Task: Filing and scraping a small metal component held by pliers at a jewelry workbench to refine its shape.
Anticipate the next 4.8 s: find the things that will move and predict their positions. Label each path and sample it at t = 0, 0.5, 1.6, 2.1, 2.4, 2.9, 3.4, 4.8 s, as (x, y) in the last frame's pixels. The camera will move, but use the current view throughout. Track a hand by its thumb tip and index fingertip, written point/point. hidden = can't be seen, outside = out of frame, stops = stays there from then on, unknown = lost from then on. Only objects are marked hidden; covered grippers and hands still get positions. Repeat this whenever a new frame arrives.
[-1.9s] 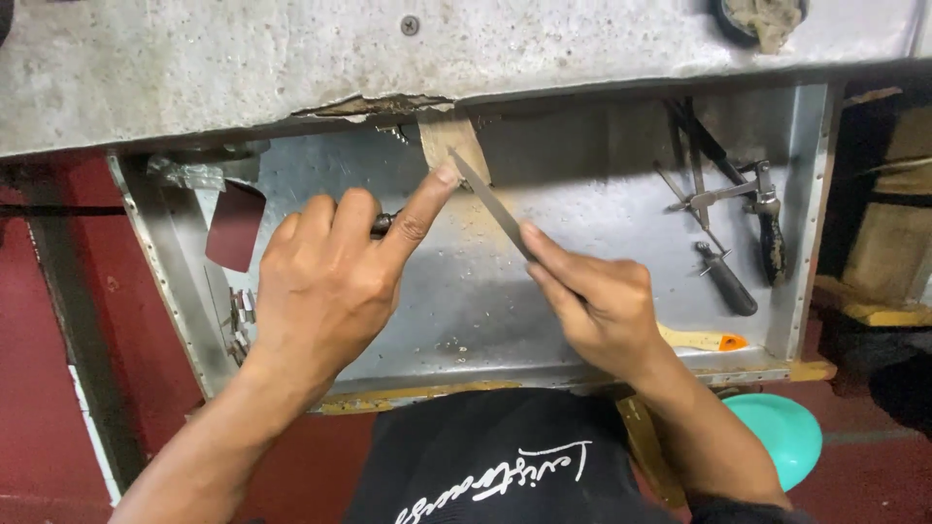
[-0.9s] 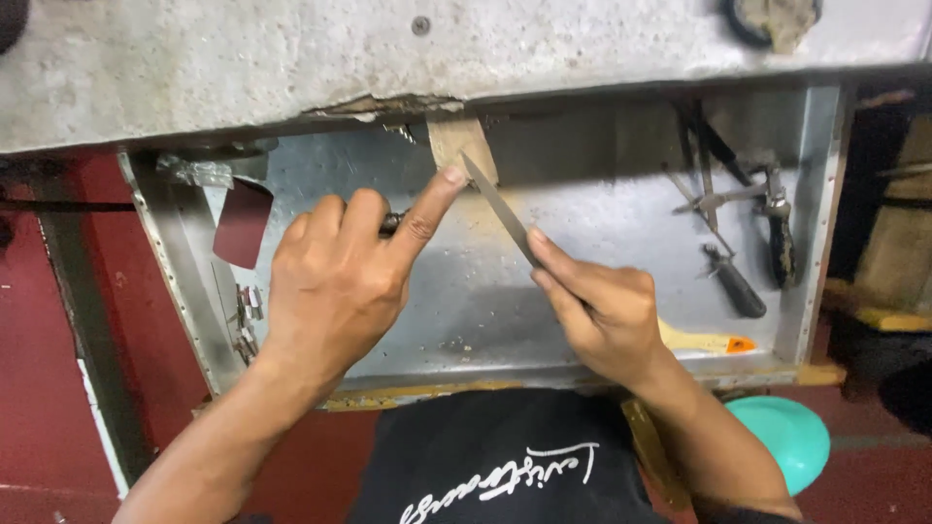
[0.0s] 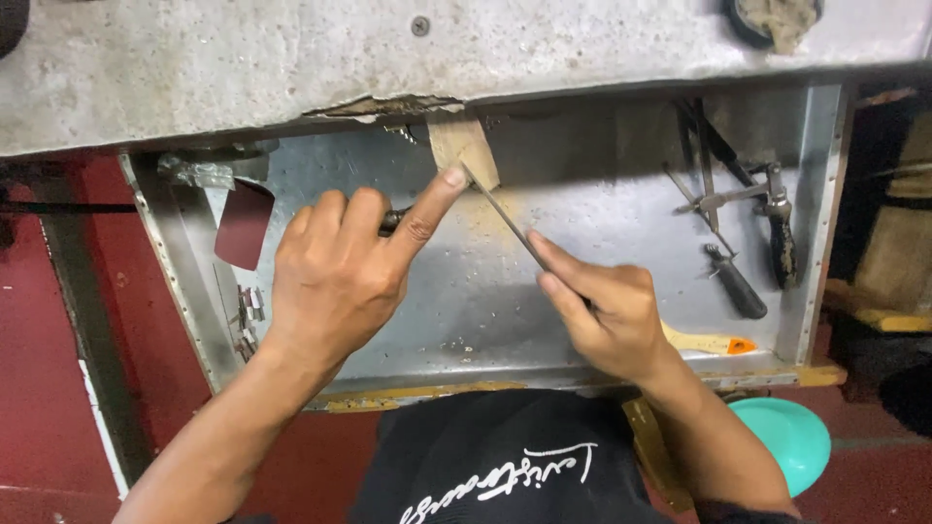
flat metal hand file: (517, 233) (495, 216) (511, 237) (522, 237) (523, 231) (525, 186) (561, 253) (611, 293)
red-handled pliers: (392, 220) (392, 221) (441, 255) (425, 257) (423, 254) (428, 263) (458, 380) (461, 377)
tiny metal component: hidden hidden (469, 191) (463, 193) (462, 189) (502, 259) (541, 329) (537, 329)
left hand: (362, 213)/(453, 175) (372, 210)/(453, 177) (453, 266)/(459, 192) (437, 260)/(458, 186) (436, 259)/(456, 186) (444, 278)/(461, 202) (469, 402)/(513, 347) (454, 403)/(508, 342)
right hand: (543, 271)/(537, 235) (530, 268)/(526, 228) (525, 286)/(525, 234) (533, 279)/(535, 226) (535, 272)/(534, 220) (538, 251)/(535, 193) (550, 325)/(528, 313) (543, 333)/(542, 304)

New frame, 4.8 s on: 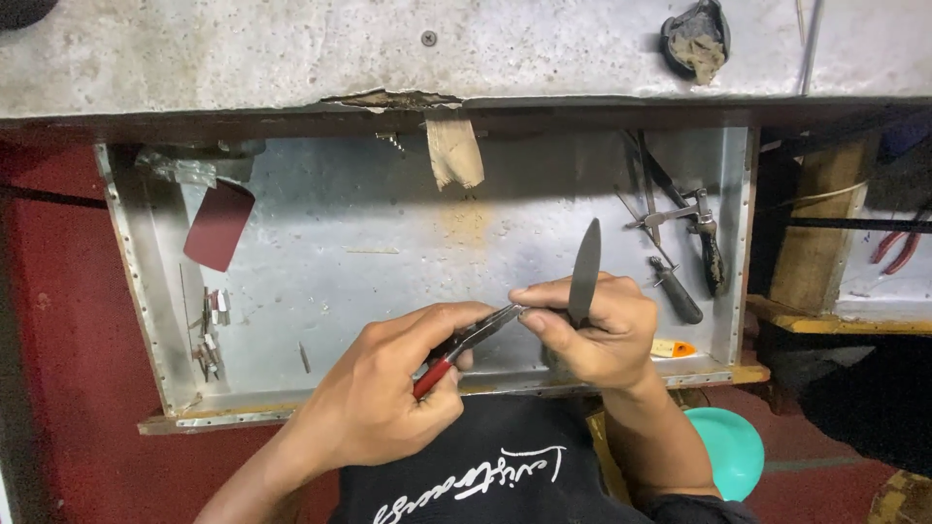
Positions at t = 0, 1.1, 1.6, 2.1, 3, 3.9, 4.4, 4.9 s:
flat metal hand file: (584, 278) (537, 222) (501, 232) (489, 205) (489, 202) (496, 223) (540, 254) (535, 287)
red-handled pliers: (454, 349) (457, 274) (393, 213) (395, 212) (397, 208) (397, 217) (470, 320) (470, 348)
tiny metal component: (521, 309) hidden (468, 181) (464, 182) (467, 179) (464, 182) (509, 266) (527, 308)
left hand: (447, 375)/(497, 317) (428, 294)/(462, 250) (359, 206)/(449, 167) (359, 208)/(448, 165) (366, 203)/(448, 167) (390, 210)/(445, 170) (487, 334)/(503, 261) (489, 358)/(520, 303)
right hand: (525, 315)/(524, 290) (534, 283)/(529, 234) (519, 278)/(514, 234) (515, 261)/(514, 224) (520, 257)/(511, 214) (518, 276)/(516, 232) (503, 289)/(520, 259) (525, 320)/(526, 293)

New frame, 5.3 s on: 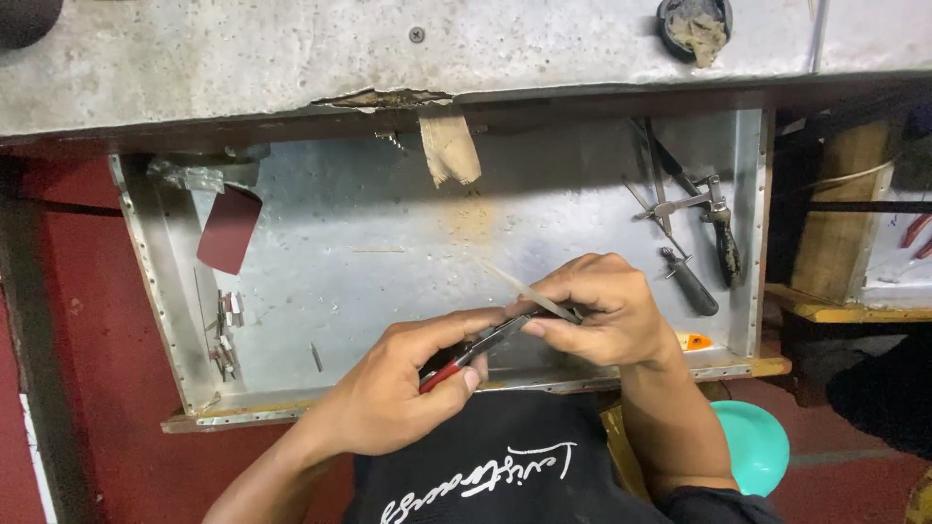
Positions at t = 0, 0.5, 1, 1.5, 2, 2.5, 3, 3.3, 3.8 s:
flat metal hand file: (536, 297) (558, 260) (538, 213) (505, 229) (478, 192) (490, 225) (487, 222) (489, 221) (470, 189)
red-handled pliers: (465, 355) (461, 355) (433, 285) (394, 221) (397, 214) stops
left hand: (475, 369)/(517, 312) (467, 368)/(511, 308) (443, 290)/(461, 236) (384, 220)/(451, 178) (395, 209)/(453, 175) (381, 212)/(454, 176) stops
right hand: (521, 328)/(513, 304) (528, 315)/(529, 299) (558, 261)/(553, 223) (529, 272)/(523, 231) (509, 254)/(505, 211) (513, 269)/(510, 230) (509, 263)/(506, 224) (511, 264)/(509, 225) (506, 244)/(501, 207)

